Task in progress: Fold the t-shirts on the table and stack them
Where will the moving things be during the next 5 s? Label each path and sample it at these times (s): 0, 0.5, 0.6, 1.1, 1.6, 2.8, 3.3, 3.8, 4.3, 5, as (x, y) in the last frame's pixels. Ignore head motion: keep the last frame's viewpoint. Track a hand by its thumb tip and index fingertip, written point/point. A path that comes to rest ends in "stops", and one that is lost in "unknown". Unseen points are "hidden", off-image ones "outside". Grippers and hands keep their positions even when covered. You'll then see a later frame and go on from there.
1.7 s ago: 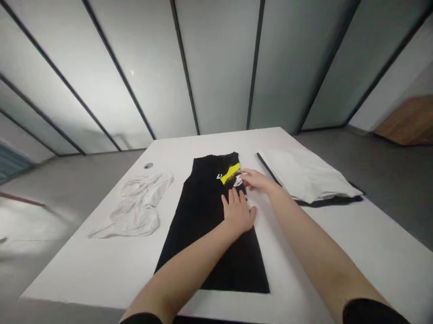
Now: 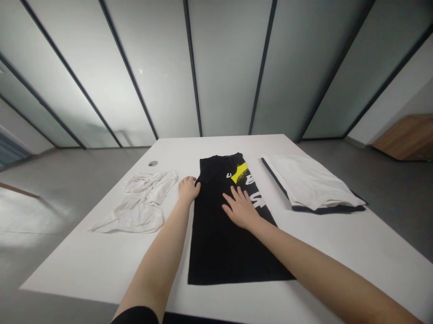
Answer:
black t-shirt with yellow and white print: (227, 201) (228, 207) (229, 208) (225, 210) (214, 210) (226, 207) stops
left hand: (198, 183)/(195, 180) (198, 182)/(196, 184) (198, 182)/(197, 184) (189, 188)/(193, 184) unknown
right hand: (223, 205)/(223, 194) (221, 226)/(215, 211) (209, 246)/(202, 233) (199, 291)/(199, 285) (207, 289)/(207, 296) (246, 232)/(254, 238) (212, 246)/(210, 220) (209, 225)/(206, 220) (207, 253)/(203, 228) (236, 226)/(236, 213)

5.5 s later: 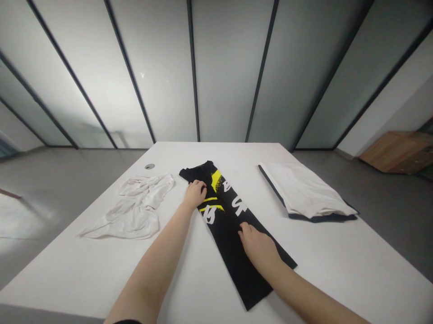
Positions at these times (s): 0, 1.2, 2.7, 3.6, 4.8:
black t-shirt with yellow and white print: (225, 214) (251, 222) (253, 220) stops
left hand: (204, 188)/(206, 188) (190, 186)/(191, 188) (197, 187)/(197, 186) (203, 189)/(197, 180) (208, 190)/(199, 181)
right hand: (243, 231)/(243, 233) (220, 196)/(218, 192) (211, 194)/(209, 190) (204, 200)/(207, 189) (217, 194)/(215, 186)

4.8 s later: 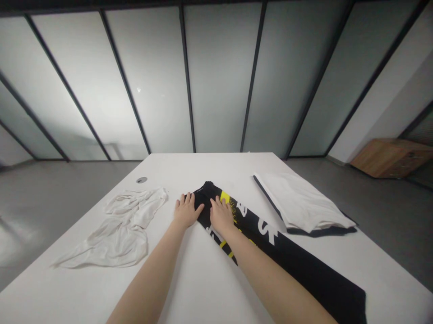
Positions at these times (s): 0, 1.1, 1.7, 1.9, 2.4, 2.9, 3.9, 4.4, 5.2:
black t-shirt with yellow and white print: (250, 235) (250, 243) (249, 242) (247, 241) (249, 241) (249, 239) (232, 225) (232, 225) (235, 227)
left hand: (202, 205)/(193, 195) (191, 198)/(190, 195) (192, 202)/(187, 197) (190, 202)/(184, 200) (195, 200)/(194, 196) (200, 202)/(201, 200) (221, 202)/(209, 194) (216, 196)/(209, 190) (218, 209)/(205, 200)
right hand: (212, 209)/(210, 200) (219, 222)/(212, 213) (231, 224)/(225, 211) (246, 231)/(244, 219) (250, 234)/(247, 221) (251, 235)/(247, 222) (257, 237)/(253, 221) (264, 236)/(255, 226) (269, 275)/(248, 235)

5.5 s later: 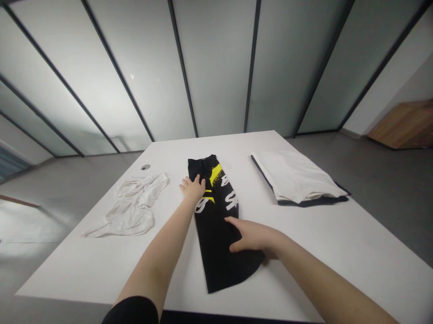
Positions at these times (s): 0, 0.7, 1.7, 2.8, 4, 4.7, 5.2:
black t-shirt with yellow and white print: (216, 203) (211, 205) (209, 206) (208, 207) (209, 207) (208, 207) (211, 218)
left hand: (203, 180)/(196, 176) (206, 179)/(201, 175) (219, 229)/(216, 209) (215, 259)/(217, 246) (190, 204)/(188, 197) (192, 200)/(192, 194) unknown
right hand: (233, 253)/(222, 219) (236, 259)/(233, 266) (222, 274)/(203, 274) (224, 272)/(214, 276) (230, 216)/(230, 205) (224, 205)/(224, 199) (227, 212)/(227, 217)

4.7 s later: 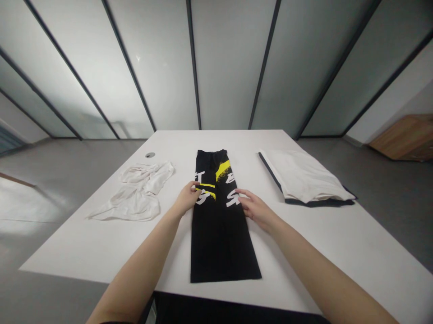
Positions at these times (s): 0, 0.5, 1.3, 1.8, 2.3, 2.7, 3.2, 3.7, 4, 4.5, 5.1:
black t-shirt with yellow and white print: (217, 199) (221, 210) (225, 221) (225, 233) (226, 236) (226, 235) (224, 239) (224, 242) (224, 242) (224, 241) (225, 223)
right hand: (236, 198)/(234, 192) (238, 205)/(237, 210) (239, 204)/(237, 202) (243, 201)/(240, 196) (247, 210)/(243, 205) (241, 204)/(238, 194) (238, 203)/(239, 199) (244, 197)/(256, 206) (246, 191)/(238, 195) (242, 193)/(232, 197) (232, 165)/(230, 165)

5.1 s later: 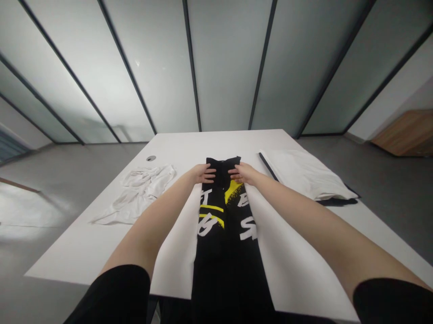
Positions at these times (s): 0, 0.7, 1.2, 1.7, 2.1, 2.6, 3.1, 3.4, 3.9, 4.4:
black t-shirt with yellow and white print: (227, 225) (223, 183) (223, 184) (223, 184) (223, 185) (224, 186) (223, 185) (222, 193) (225, 207) (231, 230)
left hand: (212, 164)/(214, 166) (213, 182)/(209, 182) (211, 187)/(207, 183) (210, 190)/(208, 183) (211, 194)/(207, 183) (211, 191)/(210, 186) (226, 205)/(225, 191) (224, 200)/(222, 207) (224, 202)/(228, 189) (226, 207)/(226, 206)
right hand: (232, 167)/(230, 167) (239, 186)/(237, 182) (241, 193)/(238, 186) (240, 194)/(235, 187) (237, 198)/(233, 192) (241, 190)/(237, 185) (228, 201)/(225, 197) (227, 199)/(229, 205) (226, 200)/(222, 189) (230, 213)/(227, 210)

